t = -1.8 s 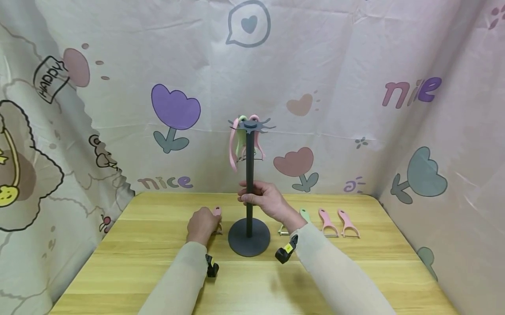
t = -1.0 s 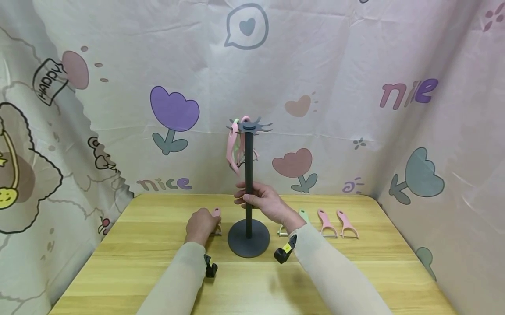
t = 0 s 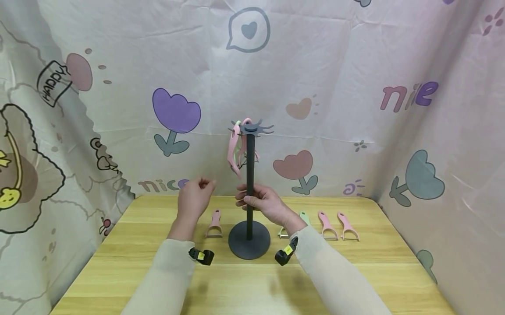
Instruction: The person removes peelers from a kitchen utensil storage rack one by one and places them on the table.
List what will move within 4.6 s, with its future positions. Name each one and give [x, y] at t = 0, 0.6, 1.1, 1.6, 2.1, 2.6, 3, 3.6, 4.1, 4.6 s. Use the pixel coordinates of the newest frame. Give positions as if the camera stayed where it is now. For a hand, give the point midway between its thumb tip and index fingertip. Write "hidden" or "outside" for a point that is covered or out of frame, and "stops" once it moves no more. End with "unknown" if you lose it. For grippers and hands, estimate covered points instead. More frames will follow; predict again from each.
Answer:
pink peeler: [232, 150] [233, 149] [232, 149] [230, 148] [221, 146] [207, 162] [199, 182] [194, 202] [195, 215] [195, 220]
left hand: [206, 184] [226, 150] [229, 153] [225, 152] [215, 149] [202, 166] [192, 185] [188, 207] [188, 220] [189, 226]

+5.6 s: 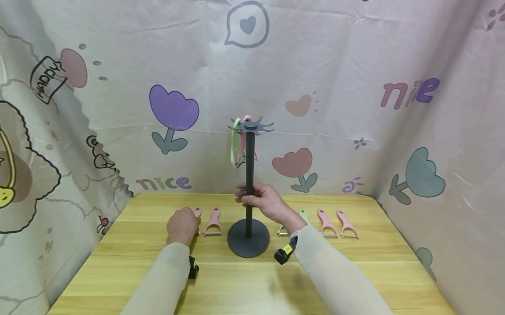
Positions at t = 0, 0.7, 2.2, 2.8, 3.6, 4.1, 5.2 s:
green peeler: [233, 144] [233, 144] [233, 144] [233, 144] [233, 146] [233, 146] [216, 145]
left hand: [188, 224] [189, 224] [189, 218] [206, 166] [230, 149] [228, 150] [210, 148]

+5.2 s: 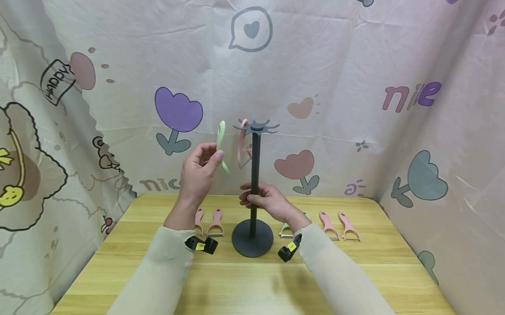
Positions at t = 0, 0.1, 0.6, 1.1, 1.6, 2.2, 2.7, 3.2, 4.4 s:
green peeler: [219, 146] [217, 149] [202, 165] [182, 189] [174, 212] [178, 218] stops
left hand: [214, 149] [212, 151] [195, 169] [174, 192] [166, 215] [169, 223] stops

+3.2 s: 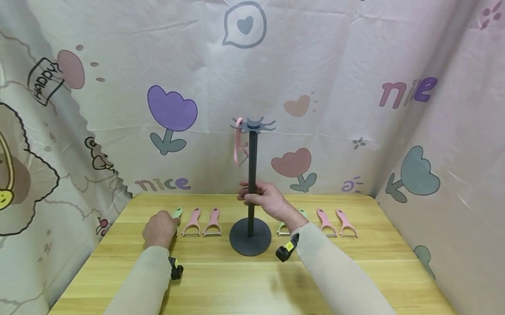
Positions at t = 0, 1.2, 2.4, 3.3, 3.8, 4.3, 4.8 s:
pink peeler: [238, 142] [238, 142] [238, 142] [238, 142] [236, 149] [234, 147] [225, 145]
left hand: [166, 224] [166, 225] [168, 222] [214, 154] [232, 153] [230, 150] [221, 150]

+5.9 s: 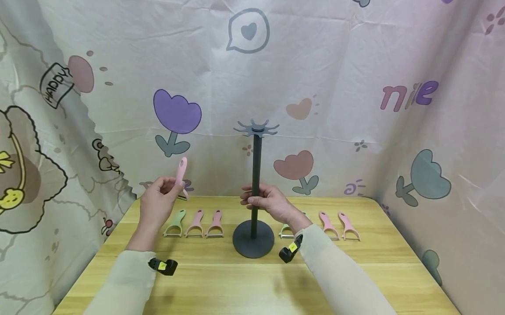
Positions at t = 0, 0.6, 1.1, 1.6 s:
pink peeler: [180, 178] [161, 201] [154, 216] [157, 222]
left hand: [172, 182] [152, 206] [145, 219] [146, 227]

